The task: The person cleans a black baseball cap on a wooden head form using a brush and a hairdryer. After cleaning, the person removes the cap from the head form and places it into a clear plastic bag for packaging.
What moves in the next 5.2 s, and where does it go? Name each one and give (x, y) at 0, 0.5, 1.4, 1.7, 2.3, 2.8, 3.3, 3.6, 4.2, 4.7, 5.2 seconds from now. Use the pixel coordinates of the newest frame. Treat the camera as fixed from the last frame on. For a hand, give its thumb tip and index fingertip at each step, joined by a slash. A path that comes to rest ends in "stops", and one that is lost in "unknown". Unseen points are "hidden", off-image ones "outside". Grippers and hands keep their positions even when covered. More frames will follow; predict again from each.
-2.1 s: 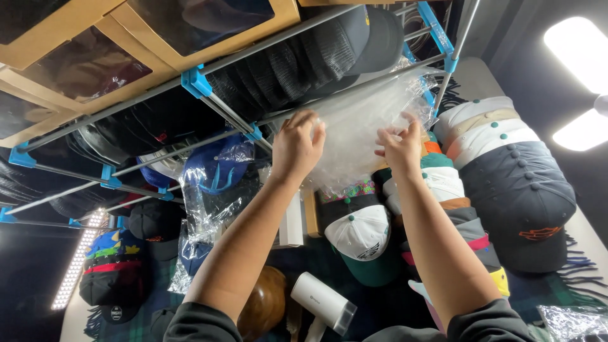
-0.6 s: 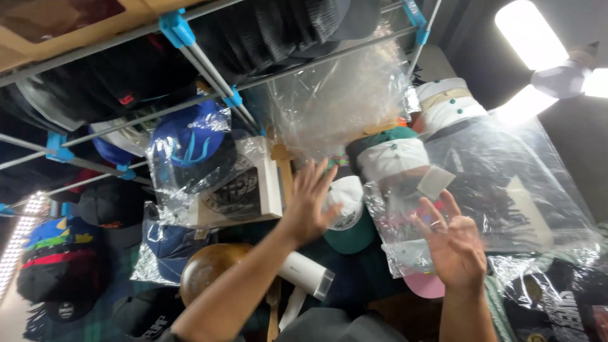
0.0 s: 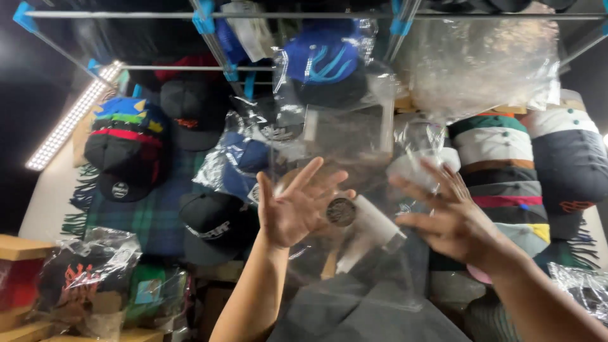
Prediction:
clear plastic bag with round logo sticker: (342, 181) (281, 190) (311, 208) (324, 195) (308, 203) (312, 227) (292, 225) (251, 235) (208, 250) (168, 227) (197, 220)
left hand: (259, 175)/(320, 160) (236, 231)/(246, 220) (229, 243)/(235, 238) (201, 235)/(209, 230) (167, 232)/(166, 229) (187, 226)/(180, 223) (174, 250)/(168, 232) (103, 297)/(136, 279) (123, 329)/(124, 332) (108, 337)/(108, 336) (189, 292)/(193, 282)
right hand: (418, 228)/(401, 222) (360, 192)/(341, 175) (412, 224)/(403, 215) (463, 210)/(457, 204) (508, 179)/(504, 162) (423, 190)/(430, 193) (397, 191)/(401, 171) (364, 162)/(366, 140) (277, 166)/(274, 149) (210, 120)/(202, 93) (192, 311)/(184, 286)

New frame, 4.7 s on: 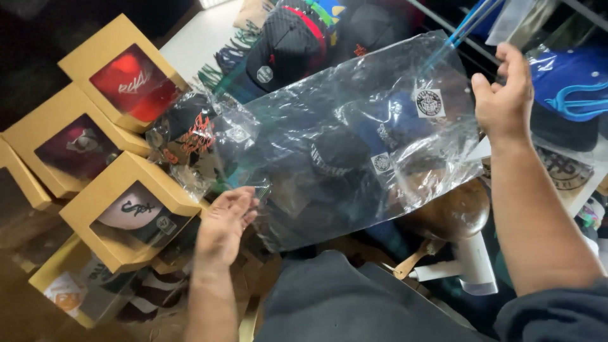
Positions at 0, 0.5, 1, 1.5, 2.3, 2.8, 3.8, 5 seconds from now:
clear plastic bag with round logo sticker: (351, 143) (372, 152) (382, 146) (405, 140) (369, 171) (355, 196) (378, 196) (340, 119)
left hand: (247, 199)/(247, 198) (323, 207)/(328, 201) (349, 216)/(357, 186) (384, 208)/(378, 204) (370, 174)/(354, 161) (354, 153)/(340, 138) (374, 153)/(377, 123) (293, 169)/(283, 147)
right hand: (480, 75)/(500, 45) (321, 225)/(330, 201) (360, 196)/(358, 193) (387, 191)/(385, 190) (385, 249)/(379, 244) (404, 308)/(396, 300) (428, 307)/(419, 297) (340, 210)/(339, 211)

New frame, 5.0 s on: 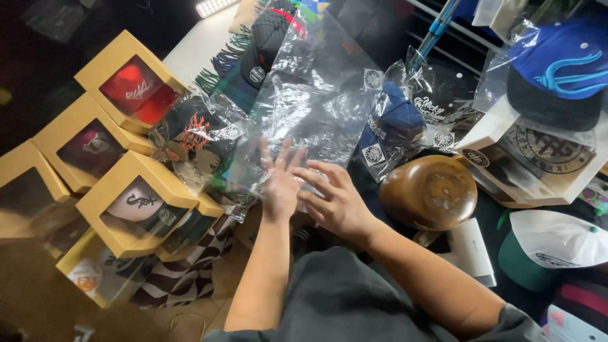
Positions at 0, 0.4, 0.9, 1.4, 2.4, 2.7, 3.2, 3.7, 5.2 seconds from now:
clear plastic bag with round logo sticker: (304, 109) (270, 113) (243, 94) (260, 99) (296, 135) (335, 155) (377, 166) (373, 174) (348, 111)
black baseball cap with white SUPERPUMP lettering: (338, 175) (338, 175) (338, 175) (338, 175) (494, 186) (465, 211) (422, 224) (413, 232) (367, 160)
left hand: (265, 159)/(259, 139) (269, 181)/(269, 175) (234, 139)/(236, 154) (196, 117)/(218, 115) (256, 151)/(284, 125) (328, 189)/(369, 157) (383, 214)/(420, 171) (397, 224)/(426, 182) (354, 194)/(394, 182)
right hand: (301, 195)/(300, 196) (273, 168)/(270, 170) (256, 145)/(253, 148) (343, 199)/(342, 201) (445, 246)/(486, 245) (491, 272)/(493, 245) (476, 276)/(470, 255) (463, 275)/(451, 260) (410, 198)/(403, 200)

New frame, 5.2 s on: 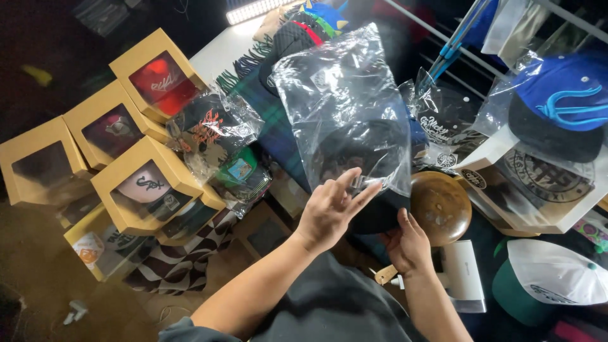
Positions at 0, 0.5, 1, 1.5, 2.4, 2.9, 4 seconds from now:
clear plastic bag with round logo sticker: (344, 114) (337, 134) (319, 156) (326, 150) (335, 138) (351, 121) (382, 140)
black baseball cap with white SUPERPUMP lettering: (366, 171) (355, 160) (342, 169) (344, 170) (343, 159) (354, 151) (384, 134)
left hand: (342, 193)/(380, 184) (376, 206)/(398, 201) (396, 251)/(416, 245) (251, 163)/(247, 168) (380, 234)/(409, 195) (404, 199)/(413, 193) (339, 199)/(345, 178)
right hand: (402, 210)/(395, 211) (387, 194)/(378, 199) (388, 191)/(388, 197) (384, 195)/(378, 192) (391, 199)/(389, 193) (395, 192)/(389, 188) (418, 171)/(414, 174)

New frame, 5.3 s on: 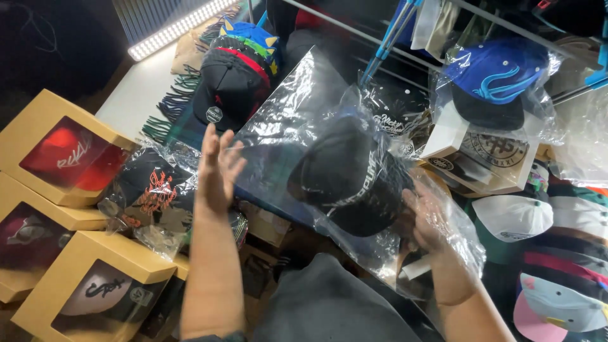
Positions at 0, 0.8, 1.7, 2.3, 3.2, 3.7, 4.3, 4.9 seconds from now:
clear plastic bag with round logo sticker: (351, 171) (342, 214) (295, 181) (287, 179) (295, 182) (295, 184) (288, 182) (288, 184)
black baseball cap with white SUPERPUMP lettering: (350, 178) (315, 198) (278, 163) (276, 155) (270, 157) (258, 151) (250, 156) (254, 155)
left hand: (217, 138)/(219, 129) (285, 160)/(287, 146) (295, 245)/(296, 247) (289, 247)/(292, 249) (290, 245)/(294, 249) (288, 244)/(293, 247) (284, 243)/(288, 245) (282, 243)/(286, 245)
right hand: (396, 189)/(398, 178) (368, 204)/(365, 203) (319, 181)/(323, 184) (308, 183)/(310, 181) (292, 208)/(294, 193) (280, 199)/(287, 203) (265, 186)/(271, 186) (277, 187)/(282, 183)

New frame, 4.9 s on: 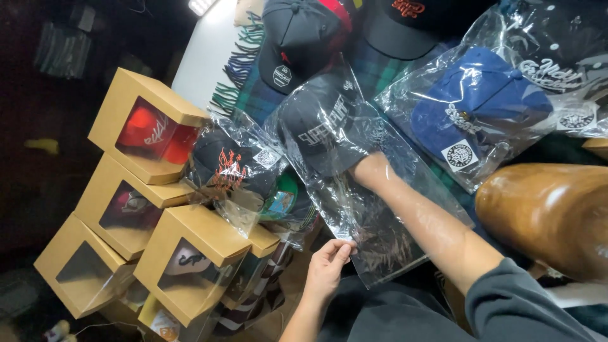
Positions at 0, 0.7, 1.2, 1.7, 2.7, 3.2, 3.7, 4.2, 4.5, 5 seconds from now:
clear plastic bag with round logo sticker: (361, 171) (363, 173) (367, 172) (367, 170) (375, 175) (369, 170) (375, 171) (371, 166) (370, 167) (369, 171)
black baseball cap with white SUPERPUMP lettering: (323, 126) (334, 134) stops
left hand: (349, 246)/(355, 247) (348, 253)/(354, 254) (349, 255)/(354, 255) (320, 208)/(320, 203) (334, 221)/(337, 222) (340, 223)/(348, 224) (345, 233)/(352, 235) (349, 231)/(356, 235) (347, 230)/(354, 235) (319, 204)/(320, 201)
right hand: (350, 165)/(357, 160) (385, 166)/(398, 152) (388, 150)/(404, 133) (447, 257)/(430, 243) (443, 260)/(441, 247) (424, 228)/(393, 205) (383, 179)/(376, 178) (366, 163)/(369, 160) (361, 166)/(363, 171) (446, 291)/(430, 281)

